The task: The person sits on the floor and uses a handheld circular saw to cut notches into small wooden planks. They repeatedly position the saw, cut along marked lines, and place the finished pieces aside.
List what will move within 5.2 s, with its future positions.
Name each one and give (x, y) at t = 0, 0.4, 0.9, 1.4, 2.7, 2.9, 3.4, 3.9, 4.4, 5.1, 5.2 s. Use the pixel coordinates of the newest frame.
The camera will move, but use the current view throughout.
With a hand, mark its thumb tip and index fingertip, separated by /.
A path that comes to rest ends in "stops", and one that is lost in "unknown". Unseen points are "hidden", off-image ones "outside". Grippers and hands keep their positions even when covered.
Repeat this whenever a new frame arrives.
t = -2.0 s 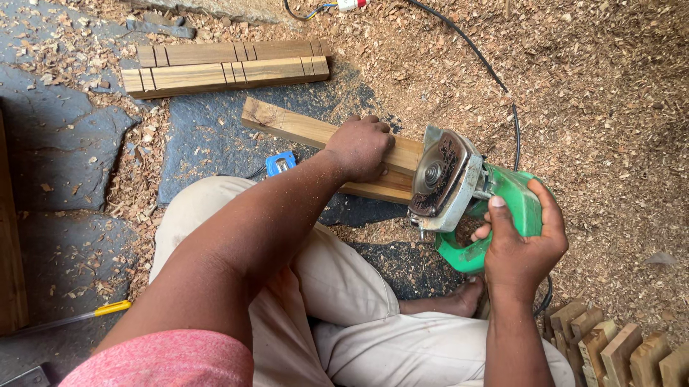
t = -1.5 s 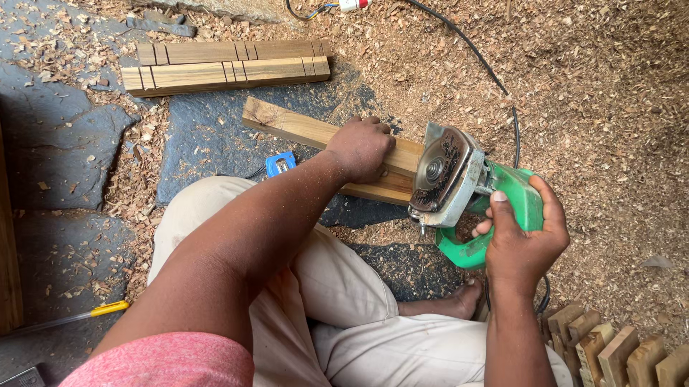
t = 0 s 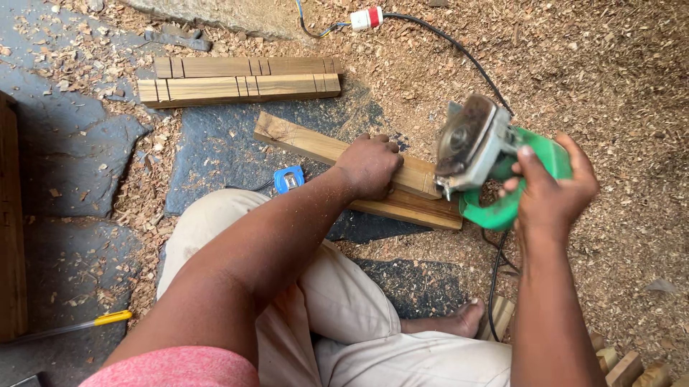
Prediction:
green handheld circular saw: (497, 159) (489, 243) (488, 214) (469, 145) hidden (561, 258) (518, 263) (496, 240) (494, 240) (491, 228) (493, 229)
tapered wooden plank: (349, 156) (349, 157) (349, 156) (318, 141) (366, 138) (392, 180) (378, 158) (376, 155) (371, 158) stops
left hand: (386, 188)/(388, 168) (386, 185)/(388, 166) (388, 184)/(388, 167) (346, 157)/(343, 147) (364, 146)/(354, 141) (384, 192)/(372, 181) (387, 188)/(386, 162) (397, 186)/(397, 163) stops
right hand: (525, 151)/(553, 131) (517, 249)/(547, 226) (512, 217)/(543, 198) (486, 127)/(515, 105) unknown

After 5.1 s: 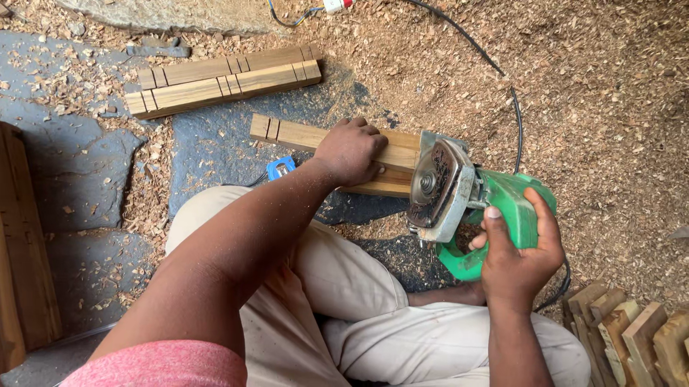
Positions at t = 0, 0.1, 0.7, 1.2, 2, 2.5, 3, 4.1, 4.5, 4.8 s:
green handheld circular saw: (475, 200) (477, 201) (474, 198) (474, 197) (472, 194) (474, 193) (473, 188) (472, 176) (477, 153) (498, 136)
right hand: (491, 212)/(521, 191) (493, 211)/(523, 189) (493, 203)/(522, 183) (494, 204)/(523, 182) (493, 199)/(521, 177) (494, 199)/(524, 176) (494, 192)/(524, 170) (495, 179)/(525, 158) (499, 147)/(529, 124) (524, 127)/(559, 103)

